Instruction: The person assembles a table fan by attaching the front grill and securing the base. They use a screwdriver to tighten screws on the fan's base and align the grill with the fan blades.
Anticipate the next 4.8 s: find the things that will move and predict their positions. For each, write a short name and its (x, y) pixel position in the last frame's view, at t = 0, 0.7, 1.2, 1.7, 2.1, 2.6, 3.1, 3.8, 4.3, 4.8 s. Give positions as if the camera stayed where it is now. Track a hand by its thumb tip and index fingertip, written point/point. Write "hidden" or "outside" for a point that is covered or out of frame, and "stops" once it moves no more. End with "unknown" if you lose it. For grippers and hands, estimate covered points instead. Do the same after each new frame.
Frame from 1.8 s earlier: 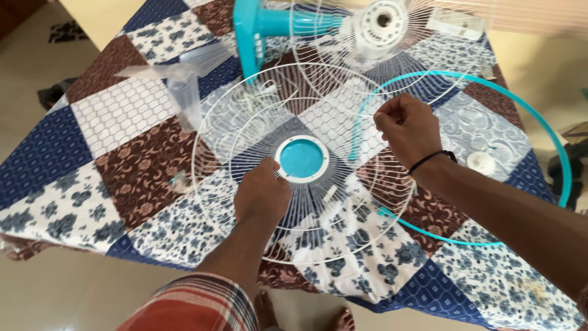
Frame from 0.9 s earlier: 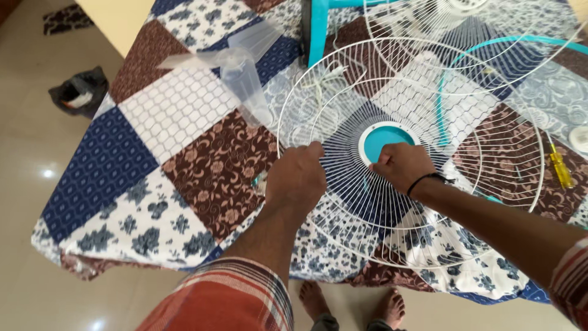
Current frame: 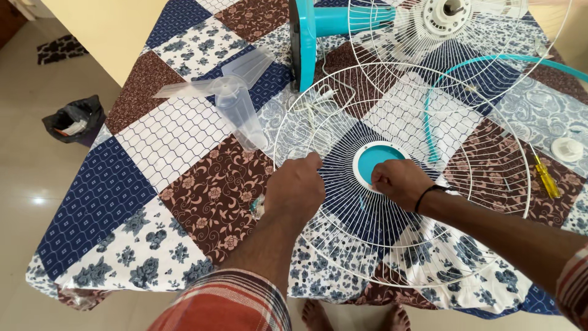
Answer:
left hand: (310, 176)/(316, 167) (363, 157)/(368, 147) (474, 139)/(478, 133) outside/(586, 144) outside (580, 180)/(582, 175) (551, 174)/(557, 177) (542, 175)/(536, 174) outside/(578, 151) (526, 162)/(515, 157)
right hand: (375, 186)/(379, 185) (410, 141)/(416, 130) (484, 139)/(493, 119) outside outside outside outside outside outside/(567, 170) (556, 217)/(530, 198)

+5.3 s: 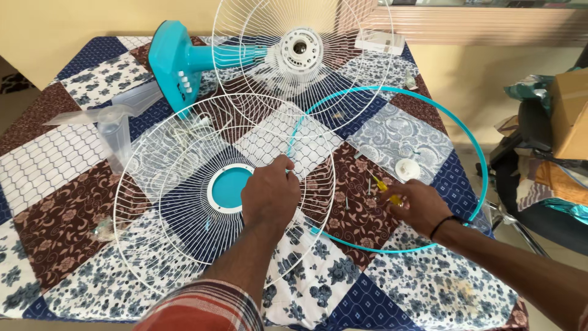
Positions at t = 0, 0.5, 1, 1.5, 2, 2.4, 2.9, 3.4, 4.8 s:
yellow-handled screwdriver: (386, 190) (404, 163) (364, 133) (256, 139) (238, 143) (263, 154) (248, 142) (245, 154) (240, 142)
left hand: (291, 174)/(289, 169) (302, 187)/(296, 179) (267, 187)/(264, 180) (182, 193)/(180, 186) (174, 195)/(175, 190) (185, 187)/(185, 178) (188, 181)/(188, 178) (205, 191)/(201, 181) (192, 178)/(191, 170)
right hand: (389, 208)/(381, 204) (423, 160)/(413, 158) (385, 119)/(382, 132) (259, 113)/(268, 138) (239, 143)/(244, 134) (264, 150)/(272, 139) (247, 133)/(257, 130) (243, 143)/(250, 133) (239, 133)/(248, 130)

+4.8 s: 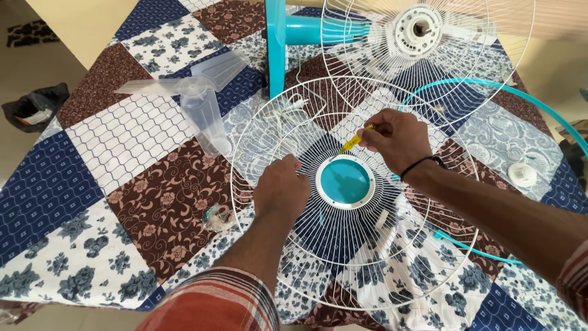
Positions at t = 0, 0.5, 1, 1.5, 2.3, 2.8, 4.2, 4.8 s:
yellow-handled screwdriver: (354, 141) (350, 141) (342, 137) (345, 136) (354, 142) (351, 145) (355, 150) (357, 152)
right hand: (362, 131)/(367, 128) (355, 132)/(364, 130) (344, 133)/(342, 124) (346, 131)/(339, 126) (363, 139)/(360, 131) (356, 137)/(364, 138) (364, 145)/(367, 145) (362, 143)/(367, 144)

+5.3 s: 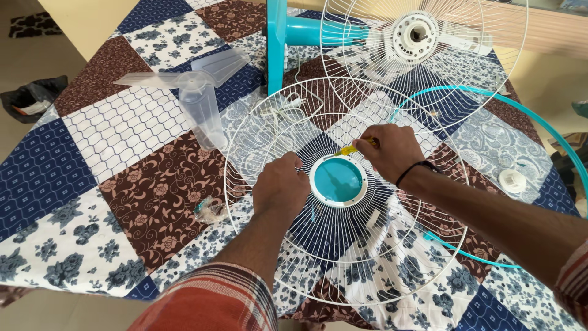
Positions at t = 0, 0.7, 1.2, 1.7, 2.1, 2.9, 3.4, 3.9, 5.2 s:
yellow-handled screwdriver: (349, 150) (344, 148) (340, 145) (339, 147) (337, 144) (329, 140) (337, 141) stops
left hand: (301, 174)/(297, 164) (298, 175)/(294, 167) (297, 174)/(292, 166) (311, 182)/(308, 170) (311, 212)/(320, 194) (308, 216)/(323, 192) (309, 213)/(324, 187) (312, 216)/(321, 185) (314, 215)/(321, 186)
right hand: (357, 142)/(361, 144) (347, 140)/(354, 140) (349, 138)/(350, 139) (341, 139)/(352, 143) (338, 142)/(346, 143) (331, 133)/(322, 131) (338, 145)/(331, 133) (340, 142)/(340, 142) (346, 144)/(347, 141)

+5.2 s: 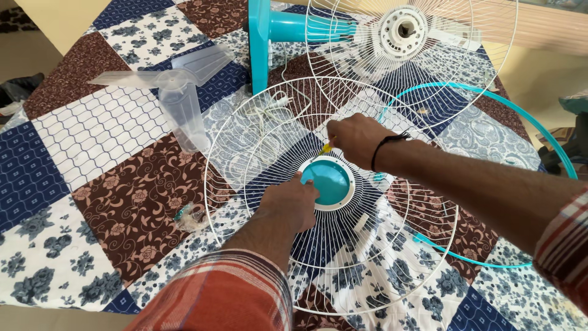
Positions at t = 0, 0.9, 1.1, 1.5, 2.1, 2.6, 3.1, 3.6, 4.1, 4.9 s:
yellow-handled screwdriver: (327, 147) (328, 148) (329, 149) (332, 148) (422, 146) (474, 205) (464, 224) stops
left hand: (303, 218)/(310, 187) (299, 219)/(309, 189) (301, 219)/(310, 189) (300, 217)/(307, 189) (336, 198)/(335, 192) (383, 198)/(378, 187) (376, 182)/(375, 149) (340, 171)/(339, 133) (276, 194)/(276, 180) (299, 162)/(301, 162)
right hand: (335, 144)/(336, 141) (330, 144)/(327, 144) (336, 149)/(332, 144) (346, 145)/(328, 146) (430, 153)/(433, 143) (486, 218)/(495, 218) (479, 222)/(471, 220) (442, 135)/(454, 105) (368, 165)/(369, 151) (348, 162)/(346, 160)

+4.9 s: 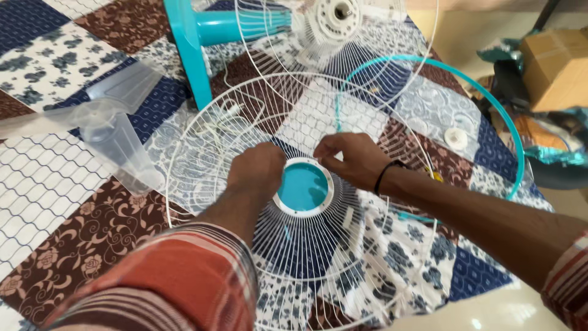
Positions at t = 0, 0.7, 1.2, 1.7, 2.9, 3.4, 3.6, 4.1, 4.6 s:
left hand: (271, 171)/(272, 170) (279, 174)/(270, 171) (278, 201)/(286, 176) (306, 201)/(290, 159) (251, 196)/(250, 192) (250, 196)/(251, 191) (250, 196)/(250, 189) (246, 193)/(248, 190) (259, 192)/(261, 187)
right hand: (322, 160)/(320, 157) (322, 152)/(320, 152) (323, 159)/(322, 159) (325, 166)/(323, 166) (311, 180)/(284, 167) (307, 175)/(292, 162) (299, 170)/(291, 170) (293, 167)/(293, 167) (311, 142)/(312, 144)

